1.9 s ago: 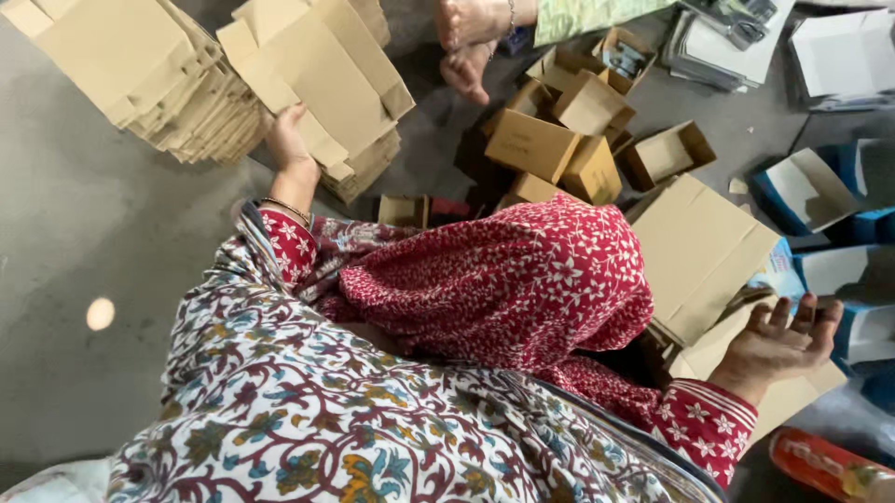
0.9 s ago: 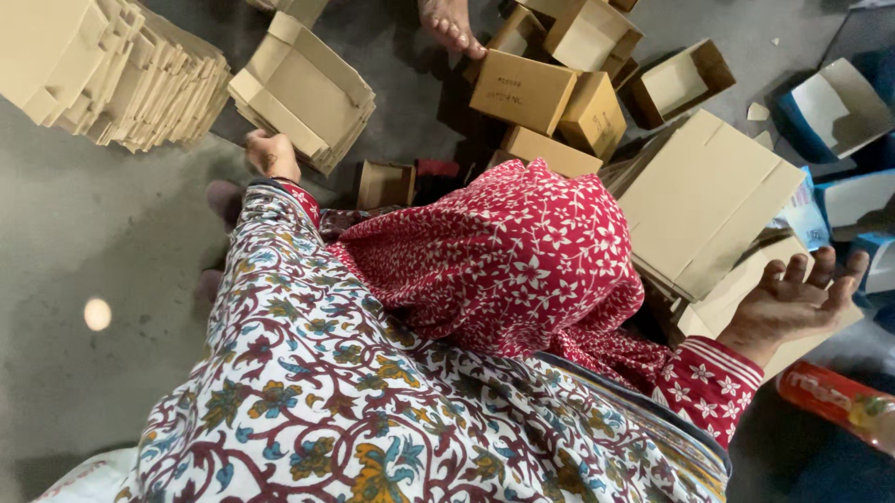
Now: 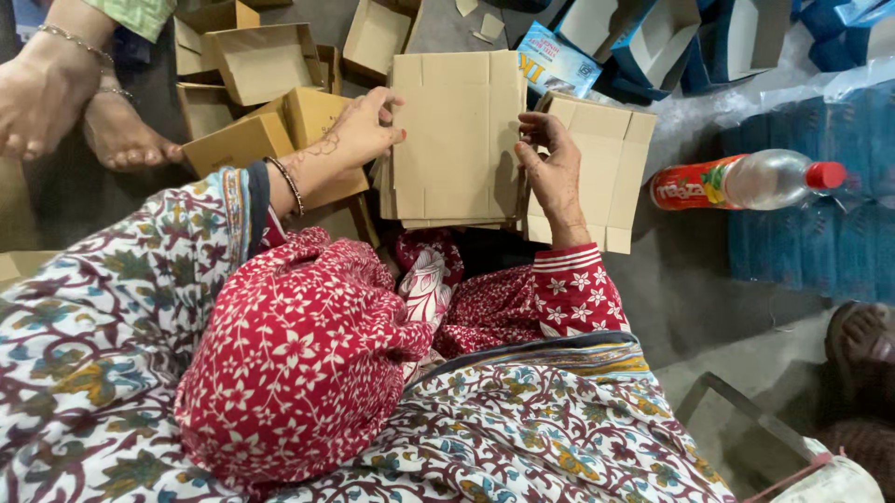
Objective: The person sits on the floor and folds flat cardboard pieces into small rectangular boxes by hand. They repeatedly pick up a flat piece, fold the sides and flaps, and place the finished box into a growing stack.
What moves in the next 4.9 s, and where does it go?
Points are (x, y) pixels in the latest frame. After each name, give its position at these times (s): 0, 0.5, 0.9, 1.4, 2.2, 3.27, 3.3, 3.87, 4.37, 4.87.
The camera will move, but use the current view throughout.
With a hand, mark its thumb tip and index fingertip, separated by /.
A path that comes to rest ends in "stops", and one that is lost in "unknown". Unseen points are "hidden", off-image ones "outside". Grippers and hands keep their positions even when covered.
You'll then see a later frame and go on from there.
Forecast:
creased brown cardboard box blanks: (454, 134) (473, 119) (500, 118) (562, 123) (571, 83) (578, 86) (579, 89) (590, 90) (571, 98) (566, 99)
left hand: (401, 137)/(398, 106) (416, 129)/(411, 83) (427, 114)/(431, 73) (228, 220)/(232, 201) (235, 296)/(230, 282) (202, 357)/(238, 338) (214, 355)/(250, 335) (286, 377)/(345, 356) outside outside
right hand: (518, 142)/(521, 113) (547, 137)/(553, 110) (560, 123)/(561, 102) (627, 83)/(609, 71) (624, 86)/(611, 64) (616, 86)/(607, 63) (616, 86)/(607, 62) (626, 81)/(616, 54) (614, 79)/(601, 62) (616, 83)/(603, 57)

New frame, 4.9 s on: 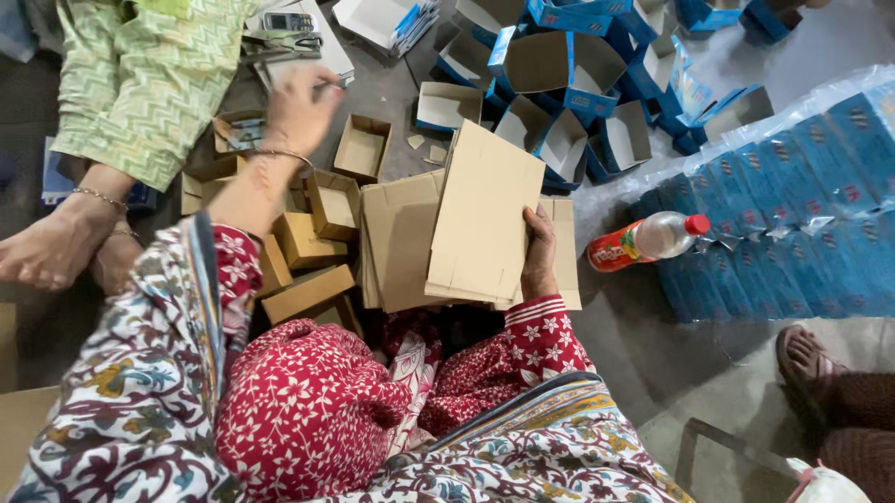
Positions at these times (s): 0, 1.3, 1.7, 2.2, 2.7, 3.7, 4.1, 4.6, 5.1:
creased brown cardboard box blanks: (485, 212) (498, 139) (486, 166) (493, 203) (470, 226) (445, 218) (456, 213) (462, 215) (465, 241)
left hand: (337, 86)/(337, 73) (437, 169)/(430, 93) (451, 154)/(438, 61) (436, 166)/(451, 103) (428, 156)/(445, 122) (404, 157)/(402, 145) (420, 159)/(414, 143) (435, 156)/(433, 126) (437, 173)/(430, 172)
right hand: (528, 197)/(515, 180) (499, 176)/(546, 140) (529, 190)/(556, 133) (559, 195)/(544, 144) (539, 183)/(533, 151) (495, 194)/(504, 150) (514, 195)/(526, 157) (531, 182)/(540, 174) (523, 183)/(535, 173)

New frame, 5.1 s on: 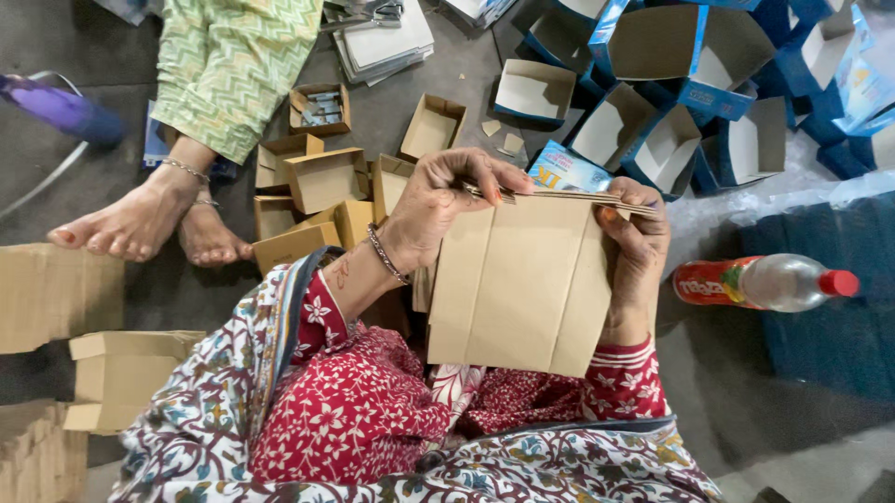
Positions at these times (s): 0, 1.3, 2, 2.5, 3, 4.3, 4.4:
creased brown cardboard box blanks: (523, 277) (525, 225) (516, 247) (524, 277) (531, 239) (516, 266) (516, 267)
left hand: (501, 197)/(491, 198) (470, 177)/(471, 142) (484, 187)/(485, 144) (495, 205)/(480, 212) (497, 191)/(496, 101) (488, 228)/(537, 221) (487, 222)/(541, 203)
right hand: (607, 211)/(625, 201) (633, 232)/(622, 179) (593, 235)/(626, 223) (604, 217)/(613, 217) (615, 212)/(633, 183) (571, 251)/(551, 216) (576, 251)/(557, 216)

